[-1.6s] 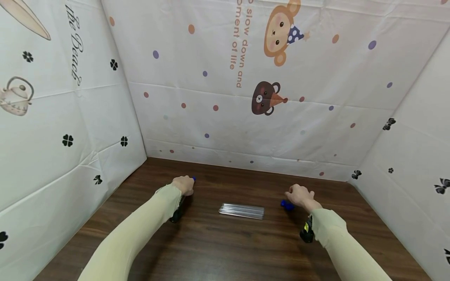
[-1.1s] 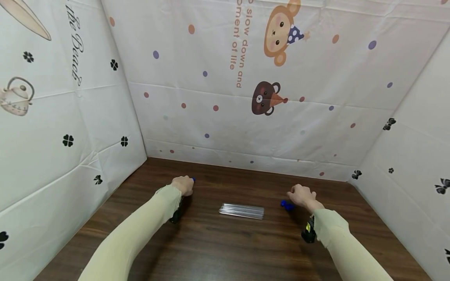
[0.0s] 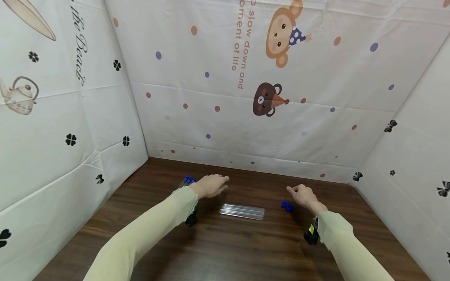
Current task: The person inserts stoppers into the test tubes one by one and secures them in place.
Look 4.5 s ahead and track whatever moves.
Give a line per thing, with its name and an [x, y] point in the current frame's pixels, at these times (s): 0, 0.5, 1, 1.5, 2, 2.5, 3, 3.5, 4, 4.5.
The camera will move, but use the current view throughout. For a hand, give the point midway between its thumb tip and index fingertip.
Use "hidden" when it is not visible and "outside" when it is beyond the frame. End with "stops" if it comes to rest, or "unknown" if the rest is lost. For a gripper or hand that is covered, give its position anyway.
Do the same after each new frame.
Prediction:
clear test tube: [244, 207] [244, 207] [245, 208] [244, 205] [243, 204] [242, 197] [241, 187] stops
blue stopper: [284, 205] [284, 205] [284, 206] [283, 206] hidden hidden hidden hidden [269, 185] [264, 186]
left hand: [229, 186] [240, 202] [243, 209] [243, 208] [243, 207] [243, 199] [242, 190] [243, 187] stops
right hand: [294, 197] [288, 203] [287, 203] [287, 204] [288, 203] [285, 195] [287, 187] [282, 183] [272, 187] [268, 188]

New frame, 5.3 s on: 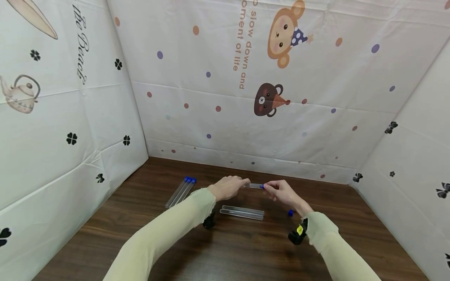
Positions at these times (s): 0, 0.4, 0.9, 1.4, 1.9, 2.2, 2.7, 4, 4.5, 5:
clear test tube: [242, 185] [241, 184] [241, 185] [242, 184] [245, 184] [247, 184] [233, 183] [193, 190] [191, 193] [188, 195]
blue stopper: [262, 187] [261, 186] [261, 186] [261, 185] [264, 183] [267, 181] [250, 175] [203, 174] [201, 178] [198, 179]
left hand: [245, 188] [244, 188] [245, 189] [246, 189] [249, 188] [249, 188] [238, 184] [195, 188] [193, 192] [192, 193]
right hand: [266, 189] [265, 189] [265, 188] [266, 187] [268, 185] [271, 182] [275, 187] [284, 195] [288, 201] [296, 209]

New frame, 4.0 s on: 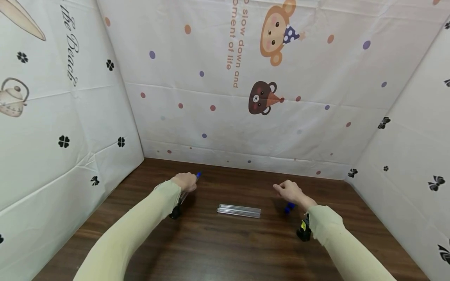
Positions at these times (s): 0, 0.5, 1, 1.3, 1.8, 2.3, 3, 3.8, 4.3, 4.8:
clear test tube: [240, 208] [240, 208] [240, 208] [240, 208] [240, 208] [240, 208] [240, 208] [239, 198] [235, 181] [233, 176]
blue stopper: [199, 174] [197, 178] [194, 179] [194, 179] [194, 180] [193, 181] [193, 181] [193, 181] [193, 181] hidden
blue stopper: [291, 205] [291, 205] hidden hidden hidden hidden hidden [288, 191] [288, 181] [279, 175]
left hand: [191, 188] [189, 192] [188, 193] [188, 193] [194, 188] [234, 198] [238, 210] [239, 201] [237, 185] [237, 179]
right hand: [280, 193] [285, 199] [293, 206] [294, 207] [294, 198] [291, 198] [290, 197] [289, 195] [288, 184] [281, 177]

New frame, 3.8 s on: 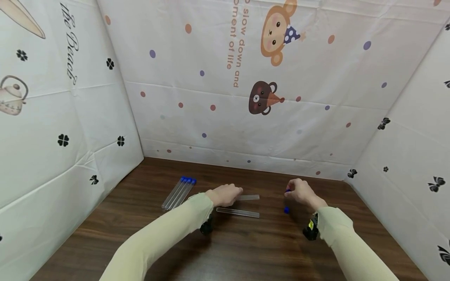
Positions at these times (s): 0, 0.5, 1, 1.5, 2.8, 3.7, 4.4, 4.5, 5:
clear test tube: [239, 197] [235, 181] [233, 176] [233, 177] [236, 177] stops
blue stopper: [288, 191] [288, 182] [279, 175] [271, 174] [260, 176] stops
left hand: [239, 201] [237, 185] [237, 179] [236, 180] [239, 180] stops
right hand: [289, 195] [288, 184] [281, 177] [274, 176] [263, 178] stops

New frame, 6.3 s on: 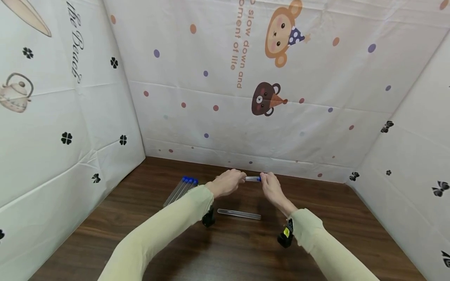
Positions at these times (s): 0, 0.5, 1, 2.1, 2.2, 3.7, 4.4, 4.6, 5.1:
clear test tube: [238, 179] [239, 178] [240, 179] [237, 182] [237, 182] [228, 180] [207, 182] [201, 184] [198, 189]
blue stopper: [259, 179] [260, 179] [260, 180] [255, 179] [255, 179] [244, 171] [220, 169] [214, 169] [208, 173]
left hand: [243, 183] [245, 183] [245, 183] [240, 187] [240, 187] [233, 181] [213, 179] [208, 179] [201, 185]
right hand: [265, 181] [266, 181] [264, 181] [262, 183] [263, 183] [267, 177] [275, 181] [277, 183] [280, 185]

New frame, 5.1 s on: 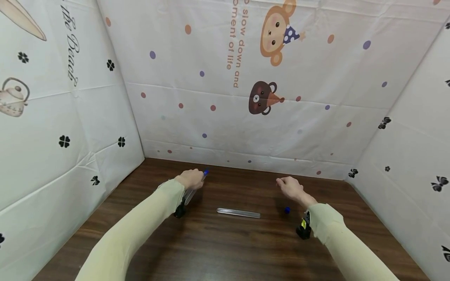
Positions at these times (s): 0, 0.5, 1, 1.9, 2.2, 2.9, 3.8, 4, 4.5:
clear test tube: [195, 189] [193, 193] [190, 195] stops
clear test tube: [238, 213] [238, 213] [238, 213] [238, 213] [238, 213] [238, 213] [239, 213] [238, 211] [237, 192]
blue stopper: [206, 173] [204, 177] [201, 179] [199, 181] stops
blue stopper: [287, 210] [287, 210] [287, 210] [287, 210] [287, 210] [287, 210] [287, 209] [286, 207] [283, 194]
left hand: [200, 186] [198, 190] [195, 191] [193, 193] [194, 192] [233, 202] [242, 218] [240, 217] [241, 193]
right hand: [279, 184] [282, 187] [282, 188] [285, 193] [285, 191] [291, 213] [291, 212] [290, 209] [286, 198]

